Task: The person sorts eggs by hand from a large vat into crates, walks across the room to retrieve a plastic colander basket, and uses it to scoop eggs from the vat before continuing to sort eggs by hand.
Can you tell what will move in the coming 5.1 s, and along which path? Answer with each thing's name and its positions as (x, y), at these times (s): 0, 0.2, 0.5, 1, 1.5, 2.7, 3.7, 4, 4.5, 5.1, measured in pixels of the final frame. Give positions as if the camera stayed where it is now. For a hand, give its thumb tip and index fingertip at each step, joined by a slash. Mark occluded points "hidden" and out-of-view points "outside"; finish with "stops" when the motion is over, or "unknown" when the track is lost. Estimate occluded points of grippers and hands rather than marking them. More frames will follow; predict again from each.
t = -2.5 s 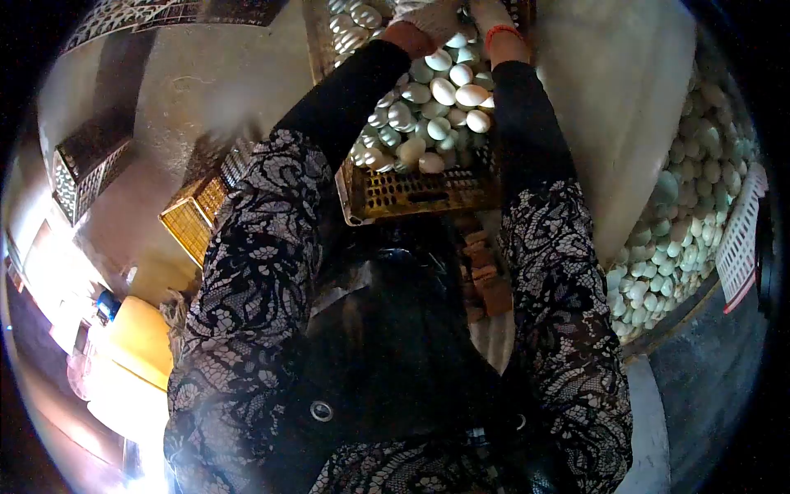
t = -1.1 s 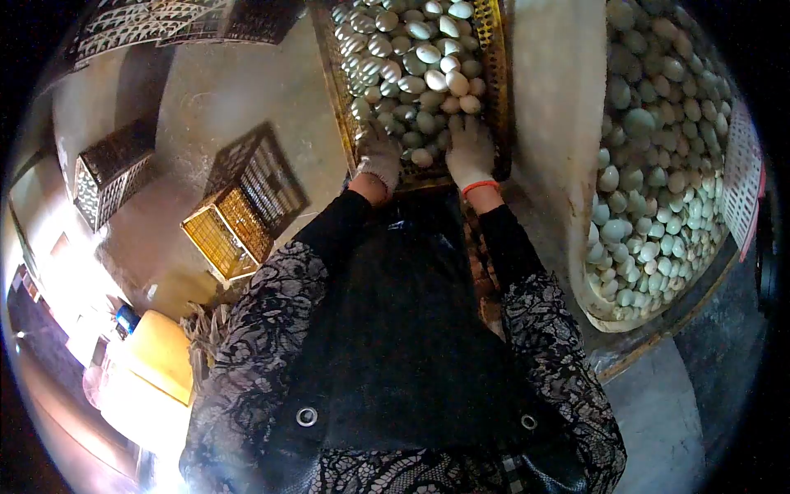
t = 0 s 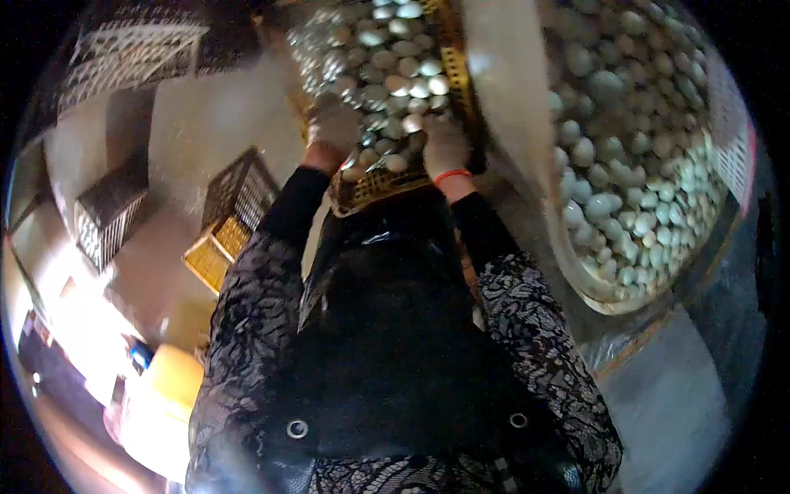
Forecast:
handful of duck eggs: hidden hidden hidden (598, 104) (612, 120) (376, 13) hidden hidden hidden hidden
left hand: (350, 125)/(349, 118) (429, 104)/(449, 80) (587, 116)/(607, 72) (614, 123)/(603, 68) (627, 137)/(628, 76) (379, 27)/outside (610, 118)/(644, 90) (557, 135)/(587, 85) (608, 148)/(616, 108) (602, 124)/(600, 115)
right hand: (430, 125)/(437, 114) (446, 184)/(441, 164) (624, 185)/(640, 164) (613, 108)/(603, 86) (626, 123)/(618, 90) (381, 2)/outside (646, 170)/(646, 142) (622, 131)/(621, 113) (601, 100)/(594, 86) (630, 117)/(621, 91)

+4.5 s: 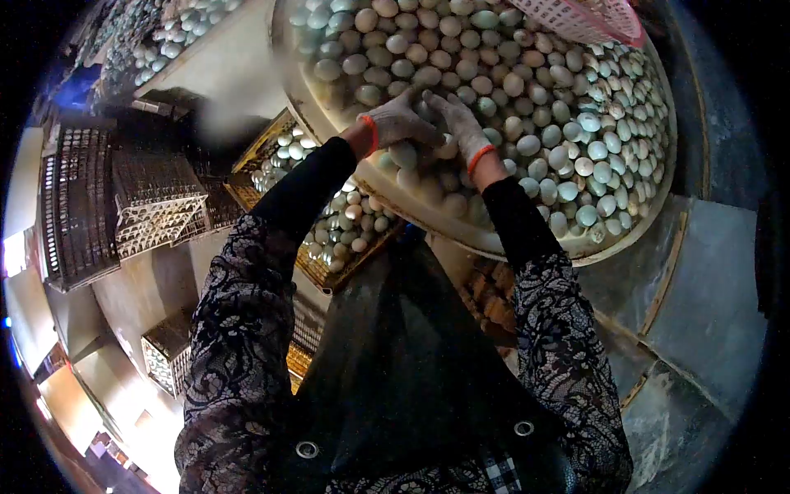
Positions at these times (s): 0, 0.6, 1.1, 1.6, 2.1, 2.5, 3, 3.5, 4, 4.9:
handful of duck eggs: (427, 133) (425, 121) (405, 87) (253, 174) (271, 177) hidden hidden hidden hidden hidden
single duck egg: hidden hidden hidden hidden hidden hidden hidden (449, 142) (271, 230) hidden
left hand: (436, 133)/(436, 97) (426, 120)/(431, 114) (402, 82)/(397, 48) (254, 182)/(243, 160) (270, 172)/(259, 166) (271, 183)/(260, 173) (284, 170)/(279, 155) (299, 198)/(293, 182) (266, 230)/(269, 212) (272, 202)/(259, 166)
right hand: (428, 101)/(432, 94) (436, 94)/(420, 85) (408, 65)/(395, 50) (246, 174)/(245, 162) (258, 169)/(258, 158) (297, 163)/(292, 146) (436, 161)/(445, 136) (443, 157)/(451, 139) (275, 242)/(250, 223) (442, 152)/(446, 131)

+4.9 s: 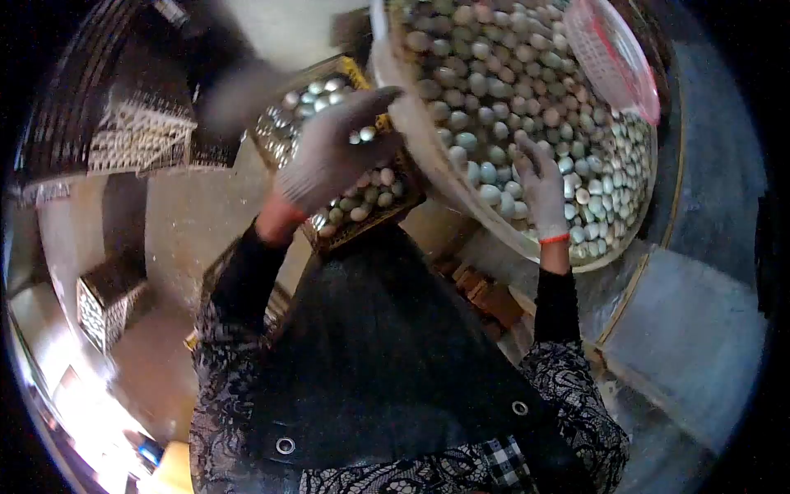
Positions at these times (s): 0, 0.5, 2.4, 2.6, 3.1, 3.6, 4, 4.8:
handful of duck eggs: hidden (466, 121) (316, 54) (283, 96) (295, 103) (306, 102) hidden hidden
left hand: (379, 137)/(381, 95) (449, 105)/(449, 78) (310, 61)/(305, 36) (286, 102)/(276, 86) (302, 113)/(283, 95) (296, 115)/(274, 105) (303, 117)/(292, 101) (452, 158)/(465, 117)
right hand: (516, 154)/(518, 139) (498, 120)/(503, 107) (330, 34)/(321, 18) (291, 80)/(289, 68) (300, 98)/(302, 84) (317, 93)/(328, 75) (323, 103)/(334, 87) (478, 141)/(477, 121)

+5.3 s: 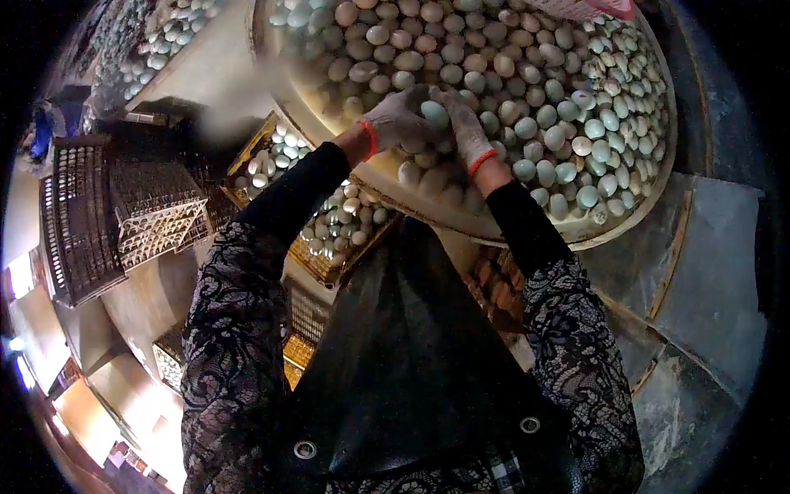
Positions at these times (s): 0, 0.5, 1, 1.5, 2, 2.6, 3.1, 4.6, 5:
handful of duck eggs: (432, 121) (436, 109) (270, 140) (276, 208) (279, 203) (264, 204) hidden hidden hidden
handful of duck eggs: hidden hidden hidden hidden hidden hidden hidden (420, 106) (419, 83)
left hand: (441, 133)/(434, 96) (435, 123)/(431, 80) (278, 167)/(247, 99) (293, 213)/(261, 196) (297, 208)/(281, 201) (271, 217)/(254, 207) (325, 104)/(323, 72) (434, 105)/(422, 79) (419, 92)/(407, 59)
right hand: (445, 113)/(429, 91) (437, 102)/(430, 80) (283, 144)/(257, 113) (263, 202)/(263, 188) (271, 207)/(264, 190) (282, 206)/(272, 191) (442, 127)/(439, 113) (437, 79)/(422, 96) (429, 76)/(429, 72)

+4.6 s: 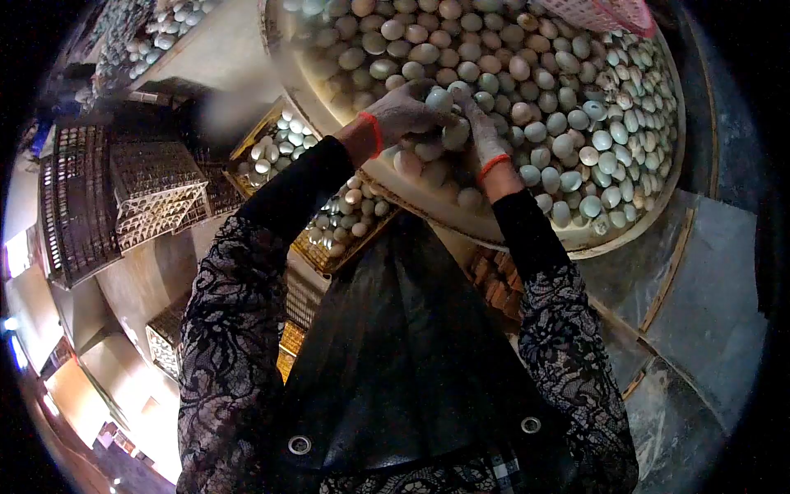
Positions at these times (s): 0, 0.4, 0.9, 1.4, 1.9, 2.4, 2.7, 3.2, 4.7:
handful of duck eggs: (444, 117) (448, 97) (242, 177) (327, 222) (323, 222) hidden hidden hidden hidden
left hand: (462, 122)/(450, 93) (451, 109)/(440, 72) (242, 203)/(224, 150) (324, 228)/(312, 209) (324, 226)/(306, 218) (284, 187)/(277, 171) (405, 174)/(417, 111) (439, 152)/(430, 110) (458, 126)/(452, 104)
right hand: (464, 92)/(445, 106) (458, 90)/(456, 85) (247, 150)/(249, 135) (329, 219)/(325, 203) (317, 216)/(326, 197) (380, 186)/(372, 167) (491, 171)/(481, 144) (464, 136)/(459, 123) (471, 129)/(459, 99)

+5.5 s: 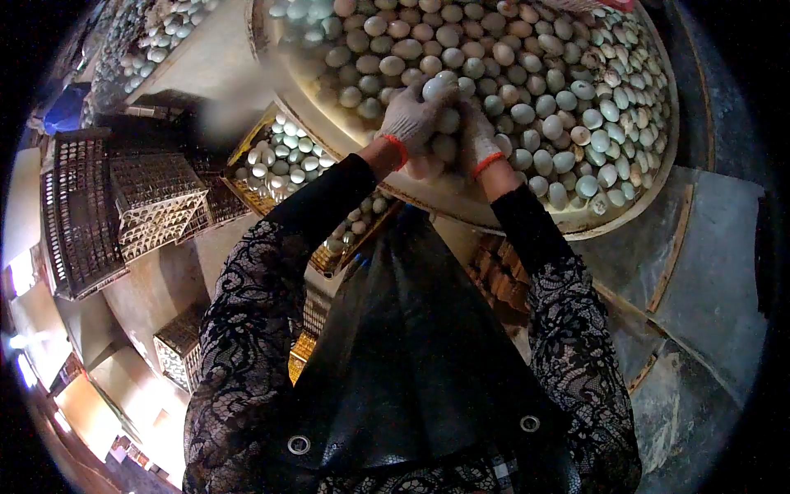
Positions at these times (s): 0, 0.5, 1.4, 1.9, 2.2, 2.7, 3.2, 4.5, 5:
handful of duck eggs: (443, 107) (439, 75) (331, 197) (357, 189) (358, 192) hidden hidden hidden hidden
handful of duck eggs: hidden hidden hidden hidden hidden hidden (445, 148) (449, 131) (442, 117)
left hand: (453, 91)/(434, 86) (454, 57)/(433, 42) (321, 188)/(315, 181) (356, 170)/(346, 166) (356, 167)/(354, 155) (310, 160)/(305, 142) (419, 166)/(433, 120) (459, 123)/(448, 96) (444, 106)/(436, 81)
right hand: (460, 91)/(442, 93) (452, 74)/(452, 62) (338, 183)/(338, 179) (362, 166)/(362, 166) (357, 185)/(363, 179) (477, 165)/(479, 154) (462, 151)/(445, 134) (465, 117)/(455, 113) (449, 105)/(445, 103)

